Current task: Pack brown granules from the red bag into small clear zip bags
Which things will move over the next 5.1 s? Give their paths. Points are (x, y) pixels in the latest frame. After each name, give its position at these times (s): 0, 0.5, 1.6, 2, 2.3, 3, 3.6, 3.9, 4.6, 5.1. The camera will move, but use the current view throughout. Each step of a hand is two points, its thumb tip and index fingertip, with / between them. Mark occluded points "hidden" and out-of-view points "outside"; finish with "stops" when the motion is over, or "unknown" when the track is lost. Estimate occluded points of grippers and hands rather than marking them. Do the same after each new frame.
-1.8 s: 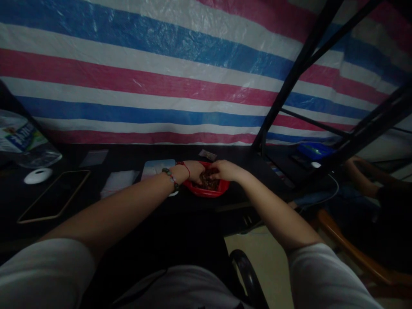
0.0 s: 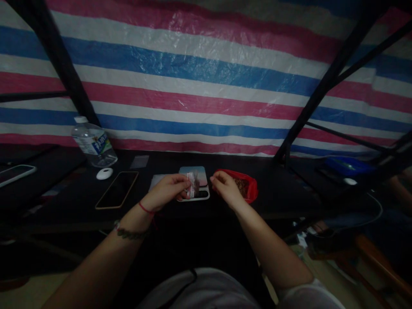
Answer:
small clear zip bag (granule sample): (191, 185) (196, 195) (188, 192) (198, 178) (232, 178) (246, 181) (241, 176) (242, 173) (244, 172) (238, 167)
left hand: (193, 184)/(192, 188) (199, 198)/(195, 204) (180, 188)/(179, 196) (186, 171)/(186, 174) (223, 171)/(223, 173) (244, 193)/(244, 173) (229, 175)/(232, 163) (226, 172)/(229, 161) (227, 174)/(230, 165) (232, 171)/(226, 161)
right hand: (209, 180)/(208, 183) (193, 206)/(196, 204) (199, 190)/(198, 183) (212, 181)/(210, 178) (243, 177)/(241, 176) (248, 176)/(248, 172) (249, 174)/(244, 171) (248, 169)/(244, 167) (252, 168)/(248, 165) (249, 165)/(248, 159)

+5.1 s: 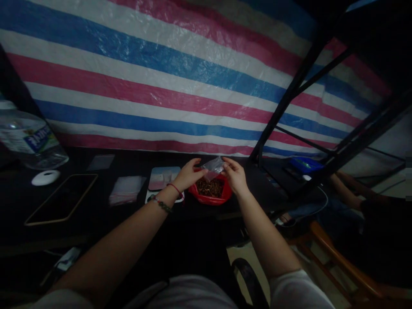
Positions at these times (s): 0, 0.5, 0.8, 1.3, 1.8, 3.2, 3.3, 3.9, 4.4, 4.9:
small clear zip bag (granule sample): (213, 167) (190, 169) (177, 170) (130, 152) (128, 187) hidden hidden hidden hidden hidden
stack of clear zip bags: (127, 190) (127, 190) (127, 190) (127, 190) (127, 190) (160, 198) (160, 199) (156, 203) (158, 205) (161, 202)
left hand: (207, 171)/(202, 161) (186, 168)/(185, 158) (169, 166)/(167, 159) (124, 163)/(125, 162) (127, 215)/(133, 205) (152, 209)/(148, 185) (152, 208)/(147, 183) (151, 210)/(149, 187) (149, 206)/(148, 186) (151, 213)/(150, 191)
right hand: (224, 165)/(223, 159) (198, 165)/(197, 166) (186, 164)/(187, 171) (183, 174)/(182, 173) (183, 179)/(180, 180) (163, 212)/(159, 188) (161, 211)/(160, 184) (159, 212)/(151, 198) (165, 205)/(155, 198) (164, 215)/(169, 186)

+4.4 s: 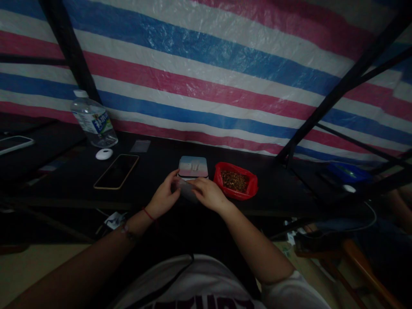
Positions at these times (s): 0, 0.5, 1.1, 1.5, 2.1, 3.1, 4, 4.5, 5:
stack of clear zip bags: (187, 190) (190, 188) (188, 190) (190, 193) (191, 181) (203, 207) (201, 208) (200, 206) (197, 205)
left hand: (181, 190)/(180, 171) (182, 196)/(181, 176) (183, 197)/(186, 177) (182, 192)/(183, 180) (182, 180)/(184, 177) (195, 193)/(198, 195) (198, 192)/(189, 200) (196, 192)/(187, 202) (193, 192)/(180, 204)
right hand: (194, 191)/(186, 183) (193, 199)/(198, 175) (192, 199)/(191, 184) (196, 195)/(192, 190) (199, 183)/(202, 167) (196, 188)/(203, 199) (197, 187)/(207, 197) (201, 182)/(204, 195) (202, 182)/(211, 194)

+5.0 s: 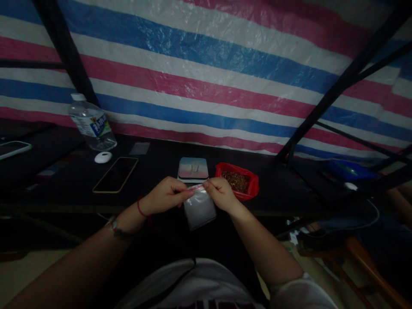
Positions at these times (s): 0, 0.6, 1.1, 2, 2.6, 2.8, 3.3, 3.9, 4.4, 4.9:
stack of clear zip bags: (199, 207) (198, 221) (194, 215) (157, 174) stops
left hand: (194, 194)/(181, 206) (197, 199)/(183, 208) (194, 199)/(184, 206) (163, 185)/(162, 178) (190, 180)/(190, 181) (192, 191)/(193, 192) (189, 192)/(190, 194) stops
right hand: (203, 183)/(213, 195) (193, 195)/(203, 205) (190, 195)/(199, 204) (232, 187)/(229, 175) (235, 178)/(230, 175) (234, 175)/(230, 172) (242, 171)/(237, 171) (237, 178)/(230, 172) (231, 184)/(229, 172) (237, 186)/(229, 175)

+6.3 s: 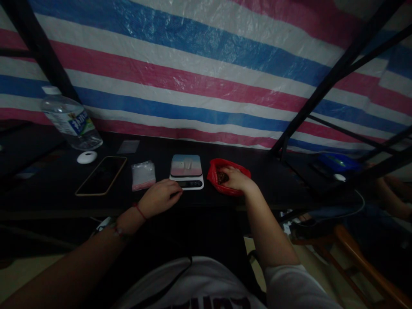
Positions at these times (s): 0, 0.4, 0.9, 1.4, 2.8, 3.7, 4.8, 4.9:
right hand: (221, 185)/(218, 171) (223, 182)/(218, 173) (226, 177)/(224, 168) (227, 190)/(221, 172) (232, 192)/(224, 172) (230, 189)/(223, 173) (227, 176)/(224, 171) (227, 175)/(224, 172)

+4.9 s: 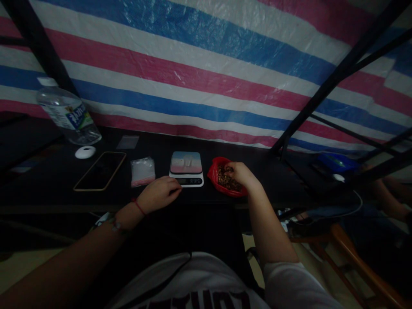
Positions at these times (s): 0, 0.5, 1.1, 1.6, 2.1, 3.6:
left hand: (180, 191)/(181, 192) (180, 191)/(181, 193) (180, 191)/(181, 192) (181, 191)/(181, 192) (180, 190)/(181, 191) (198, 185)/(201, 172)

